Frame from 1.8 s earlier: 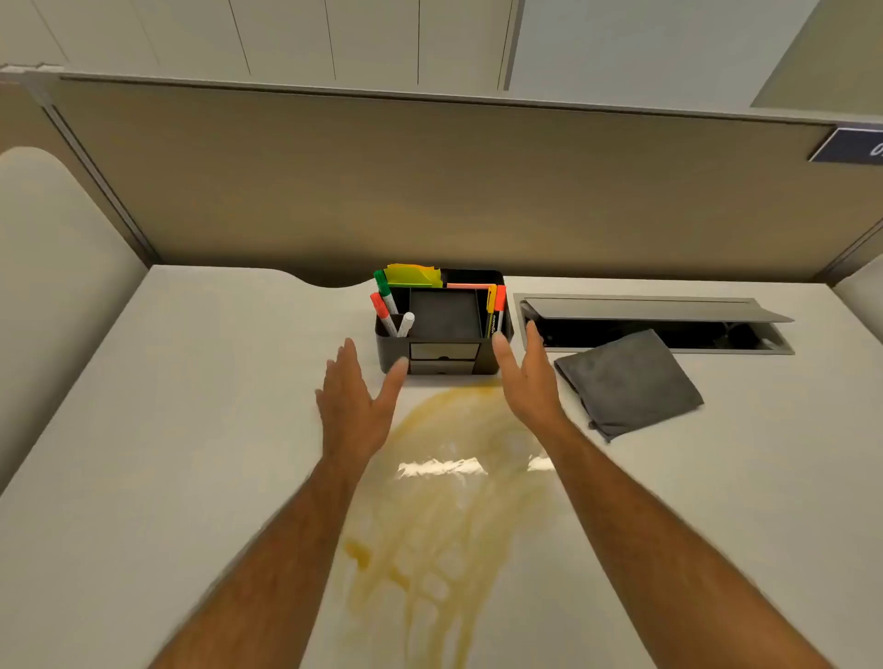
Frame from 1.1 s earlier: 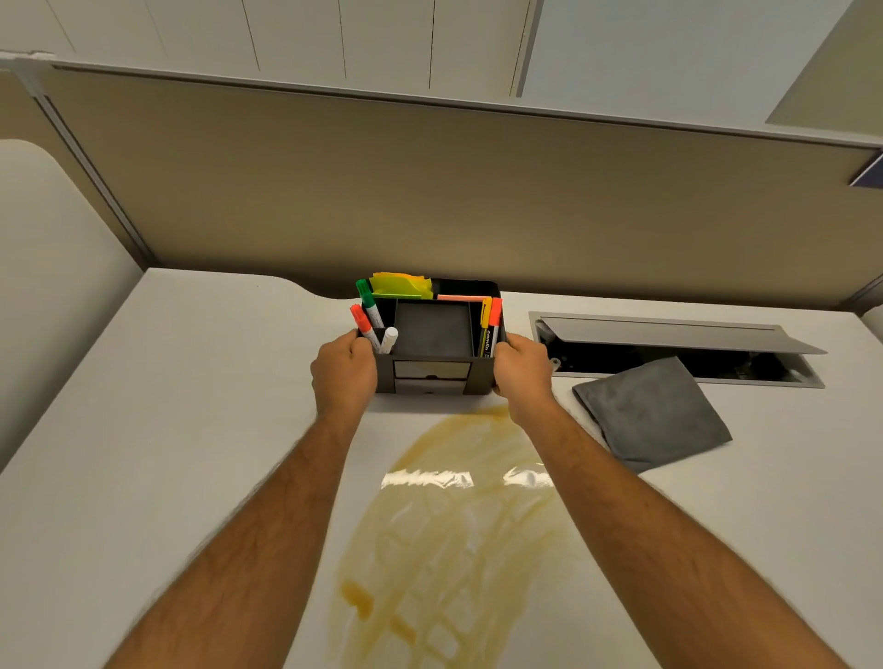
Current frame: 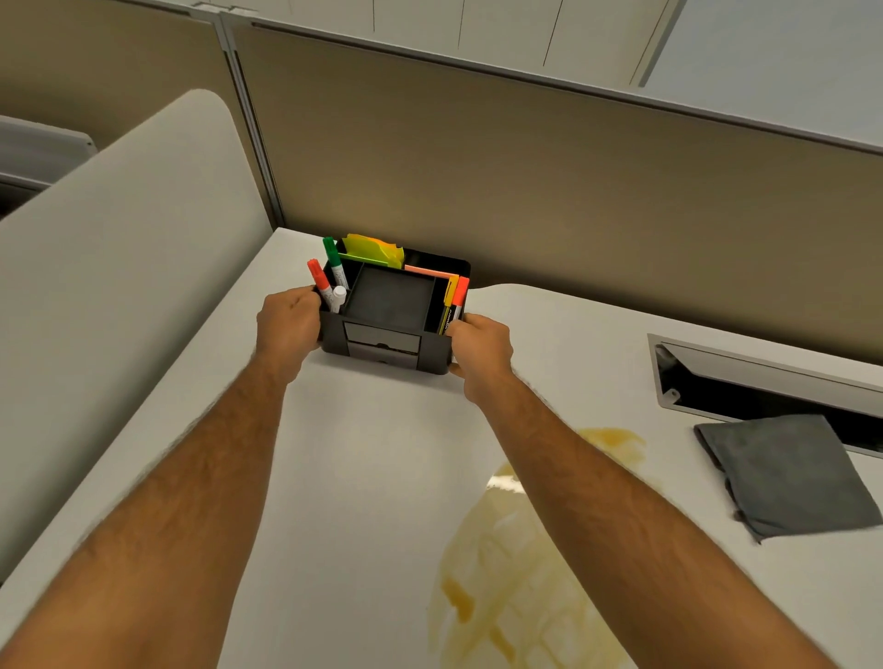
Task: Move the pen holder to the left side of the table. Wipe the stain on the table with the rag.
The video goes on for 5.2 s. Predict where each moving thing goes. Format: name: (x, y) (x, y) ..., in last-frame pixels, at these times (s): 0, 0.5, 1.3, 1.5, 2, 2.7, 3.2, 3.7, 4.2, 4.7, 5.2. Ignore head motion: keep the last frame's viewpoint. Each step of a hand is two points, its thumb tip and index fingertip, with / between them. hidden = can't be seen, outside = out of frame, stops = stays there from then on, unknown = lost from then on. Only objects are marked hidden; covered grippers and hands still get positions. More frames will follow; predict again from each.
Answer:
gray cloth rag: (789, 475) (789, 475) (806, 473) (800, 470) (774, 467) (731, 543) (707, 479) (703, 500) (725, 644) (703, 585) (670, 469)
left hand: (314, 293)/(327, 296) (337, 359)/(342, 377) (440, 473)/(425, 422) stops
right hand: (455, 321)/(454, 319) (528, 353)/(539, 346) (736, 477)/(740, 462) (749, 472)/(743, 461) (850, 486)/(814, 462) (691, 507)/(702, 460) (664, 450)/(659, 409) (654, 486)/(642, 439) (660, 591)/(676, 541) (649, 528)/(676, 488) (620, 428)/(643, 399)

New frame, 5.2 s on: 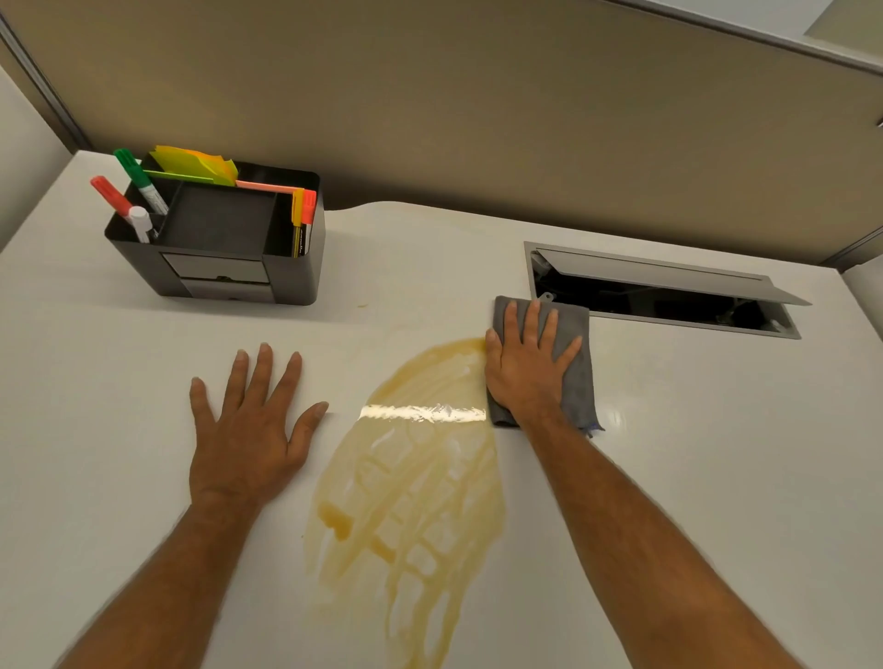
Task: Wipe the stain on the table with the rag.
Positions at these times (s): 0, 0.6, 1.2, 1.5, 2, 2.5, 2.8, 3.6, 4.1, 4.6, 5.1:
gray cloth rag: (542, 366) (525, 390) (535, 512) (528, 497) (495, 395) (465, 342) (437, 319) (425, 309) (417, 326) (504, 342) (509, 367)
left hand: (314, 406)/(290, 359) (313, 402)/(290, 355) (314, 402)/(290, 353) (314, 402)/(289, 353) (314, 403)/(291, 356) (314, 402)/(291, 357) (314, 402)/(291, 355) (316, 402)/(290, 353) (314, 402)/(290, 356) (283, 403)/(267, 358) (216, 417)/(182, 377)
right hand: (494, 334)/(516, 303) (470, 376)/(477, 333) (475, 478)/(495, 429) (469, 451)/(496, 412) (443, 360)/(471, 328) (406, 327)/(421, 287) (378, 325)/(380, 281) (358, 293)/(398, 253) (351, 334)/(367, 278) (448, 331)/(471, 287) (447, 341)/(484, 302)

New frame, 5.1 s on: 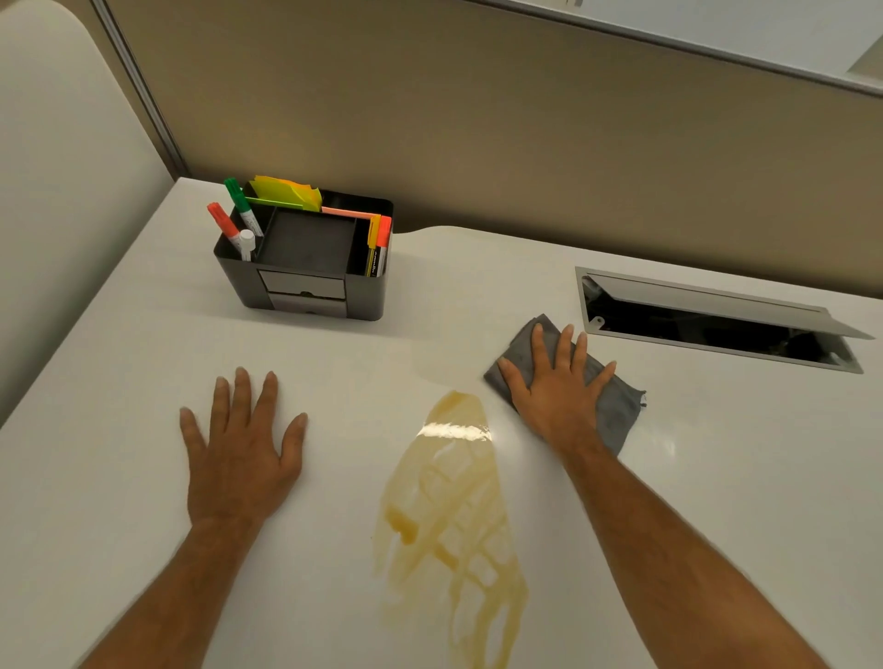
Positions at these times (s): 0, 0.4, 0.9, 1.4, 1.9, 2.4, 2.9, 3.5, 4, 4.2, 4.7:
gray cloth rag: (564, 388) (489, 363) (447, 385) (520, 392) (556, 424) (482, 407) (411, 419) (497, 425) (558, 451) (546, 461) (459, 438)
left hand: (296, 420)/(264, 382) (294, 418)/(263, 378) (294, 419)/(262, 379) (295, 419)/(262, 378) (296, 417)/(263, 378) (295, 419)/(263, 377) (284, 419)/(261, 376) (283, 419)/(261, 380) (284, 421)/(262, 381) (281, 421)/(262, 381) (255, 466)/(230, 421)
right hand: (504, 359)/(539, 324) (425, 346)/(457, 303) (381, 398)/(393, 339) (462, 397)/(474, 340) (495, 403)/(526, 357) (415, 392)/(447, 342) (341, 431)/(362, 367) (433, 436)/(442, 372) (494, 431)/(529, 381) (482, 437)/(518, 386) (391, 425)/(426, 368)

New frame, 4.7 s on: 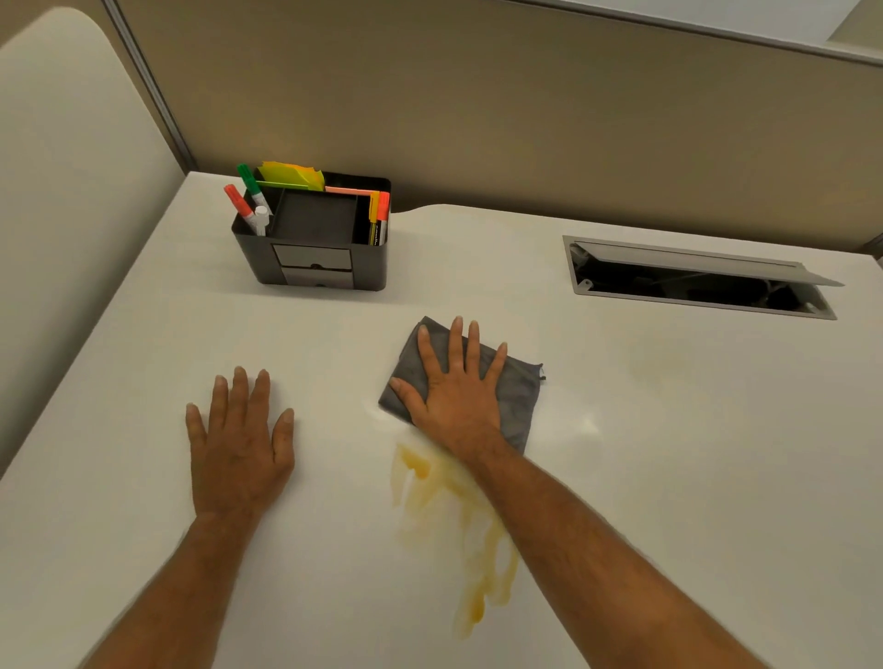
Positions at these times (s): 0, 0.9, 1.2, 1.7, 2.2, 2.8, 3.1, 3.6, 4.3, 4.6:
gray cloth rag: (462, 388) (459, 421) (530, 415) (542, 453) (435, 442) (448, 480) (517, 467) (521, 507) (432, 528) (483, 526)
left hand: (280, 417)/(255, 381) (245, 441)/(208, 408) (248, 439)/(208, 405) (251, 438)/(211, 405) (253, 438)/(212, 401) (250, 440)/(208, 402) (249, 440)/(206, 401) (254, 439)/(210, 399) (273, 451)/(234, 405) (281, 466)/(241, 416)
right hand: (400, 378)/(428, 327) (401, 442)/(407, 372) (468, 420)/(484, 359) (475, 441)/(511, 385) (365, 447)/(396, 378) (384, 504)/(392, 425) (451, 475)/(472, 404) (449, 499)/(487, 432) (361, 554)/(375, 466) (413, 548)/(425, 461)

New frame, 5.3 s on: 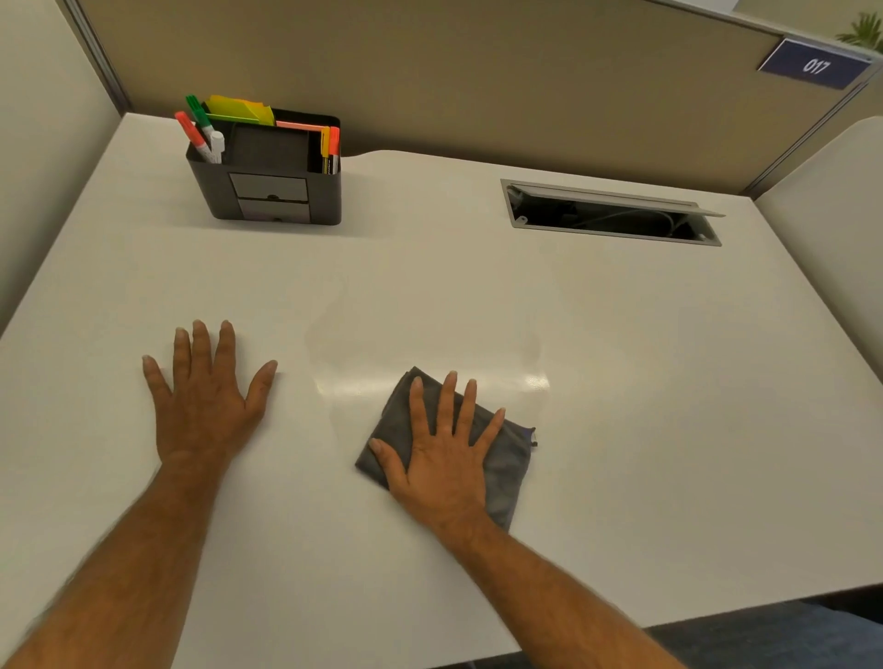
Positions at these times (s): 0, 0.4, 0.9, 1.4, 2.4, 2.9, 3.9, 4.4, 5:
gray cloth rag: (447, 448) (419, 432) (425, 439) (450, 471) (439, 492) (350, 470) (503, 438) (356, 416) (493, 413)
left hand: (266, 365)/(219, 328) (263, 365)/(217, 328) (263, 365)/(218, 329) (262, 365)/(217, 330) (262, 366)/(217, 337) (241, 347)/(191, 325) (292, 310)/(243, 288) (287, 292)/(246, 270) (291, 295)/(247, 272)
right hand: (374, 436)/(418, 380) (381, 493)/(395, 443) (442, 453)/(416, 445) (466, 421)/(451, 421) (385, 506)/(396, 440) (297, 483)/(305, 419) (461, 455)/(453, 400) (312, 426)/(312, 369) (457, 417)/(461, 367)

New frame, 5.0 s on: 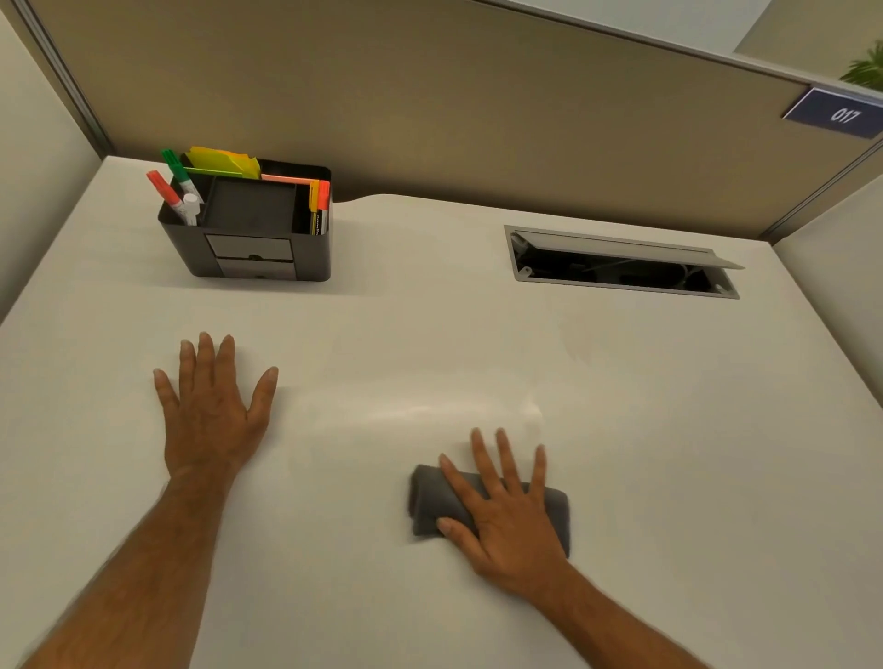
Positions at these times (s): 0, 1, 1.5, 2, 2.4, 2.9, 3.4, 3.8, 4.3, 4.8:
gray cloth rag: (488, 509) (511, 319) (483, 333) (444, 510) (431, 442) (452, 291) (431, 303) (407, 474) (368, 466) (400, 321)
right hand: (448, 512)/(454, 452) (474, 313)/(483, 279) (447, 335)/(445, 301) (393, 523)/(395, 461) (387, 434)/(396, 385) (415, 282)/(430, 254) (390, 312)/(393, 277) (354, 504)/(346, 447) (315, 478)/(320, 420) (361, 309)/(380, 277)

